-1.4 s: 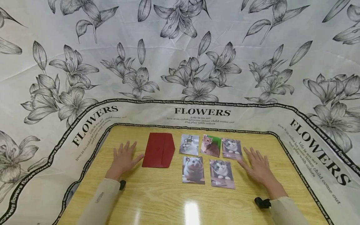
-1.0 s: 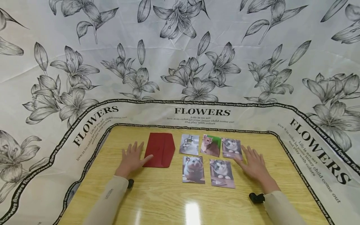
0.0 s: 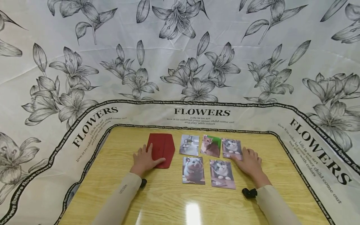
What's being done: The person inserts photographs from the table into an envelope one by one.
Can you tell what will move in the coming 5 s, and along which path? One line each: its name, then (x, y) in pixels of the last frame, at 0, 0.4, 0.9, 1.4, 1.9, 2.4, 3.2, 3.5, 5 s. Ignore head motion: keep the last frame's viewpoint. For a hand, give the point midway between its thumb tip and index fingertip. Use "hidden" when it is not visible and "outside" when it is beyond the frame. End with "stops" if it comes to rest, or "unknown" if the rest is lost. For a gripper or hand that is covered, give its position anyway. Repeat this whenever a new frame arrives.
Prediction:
red envelope: (160, 151) (160, 151) (160, 150) (160, 149) (162, 148) (163, 147) (166, 145) stops
gray and white cat photo: (232, 149) (232, 149) (232, 149) (232, 149) (232, 149) (232, 149) (230, 140) (219, 140) (185, 140)
right hand: (242, 151) (242, 152) (244, 155) (244, 155) (244, 155) (248, 153) (243, 144) (233, 143) (199, 142)

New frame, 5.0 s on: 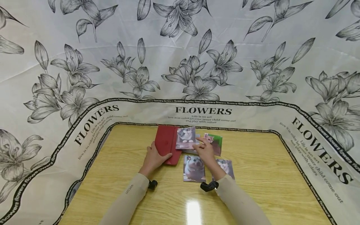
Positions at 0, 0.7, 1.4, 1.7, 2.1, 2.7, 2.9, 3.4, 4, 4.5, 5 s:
gray and white cat photo: (186, 138) (180, 139) (177, 138) (176, 138) (176, 138) (174, 138) (174, 138) (173, 139) stops
right hand: (200, 141) (193, 141) (187, 140) (186, 140) (184, 141) (182, 141) (181, 141) (180, 142) (179, 142) (182, 143) (195, 142)

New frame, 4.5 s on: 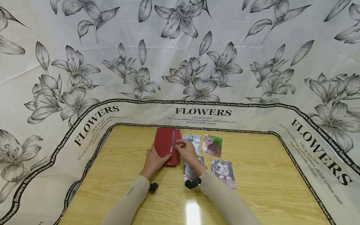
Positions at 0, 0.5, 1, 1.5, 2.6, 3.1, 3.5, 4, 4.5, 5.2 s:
right hand: (182, 144) (195, 143) (211, 143) (223, 146) (222, 151) (222, 151) (222, 149) (224, 149) (226, 148) (223, 145)

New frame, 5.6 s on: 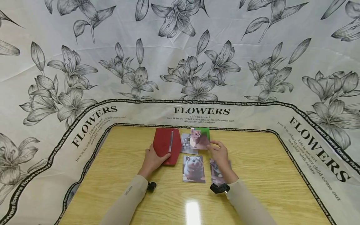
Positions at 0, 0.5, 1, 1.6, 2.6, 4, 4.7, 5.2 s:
brown cat photo with green background: (200, 139) (191, 139) (185, 140) (180, 141) (176, 141) (172, 141) stops
right hand: (214, 143) (206, 143) (199, 143) (194, 144) (186, 145) (179, 145) stops

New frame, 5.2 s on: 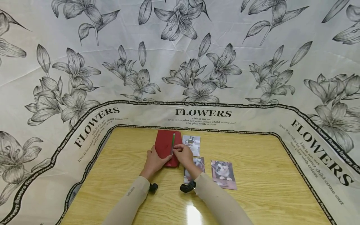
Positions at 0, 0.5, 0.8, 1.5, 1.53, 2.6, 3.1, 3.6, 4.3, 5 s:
right hand: (179, 148) (184, 146) (190, 145) (202, 146) (202, 146) (201, 150) (200, 150) (201, 150) (202, 147) (205, 144)

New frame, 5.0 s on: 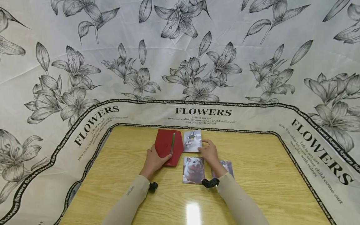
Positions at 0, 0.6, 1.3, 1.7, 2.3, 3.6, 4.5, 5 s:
pale white kitten photo: (192, 141) (194, 138) (189, 139) (183, 141) (180, 142) (178, 142) (175, 142) (174, 142)
right hand: (205, 144) (207, 140) (202, 141) (196, 143) (192, 145) (186, 146) (183, 145) (181, 145)

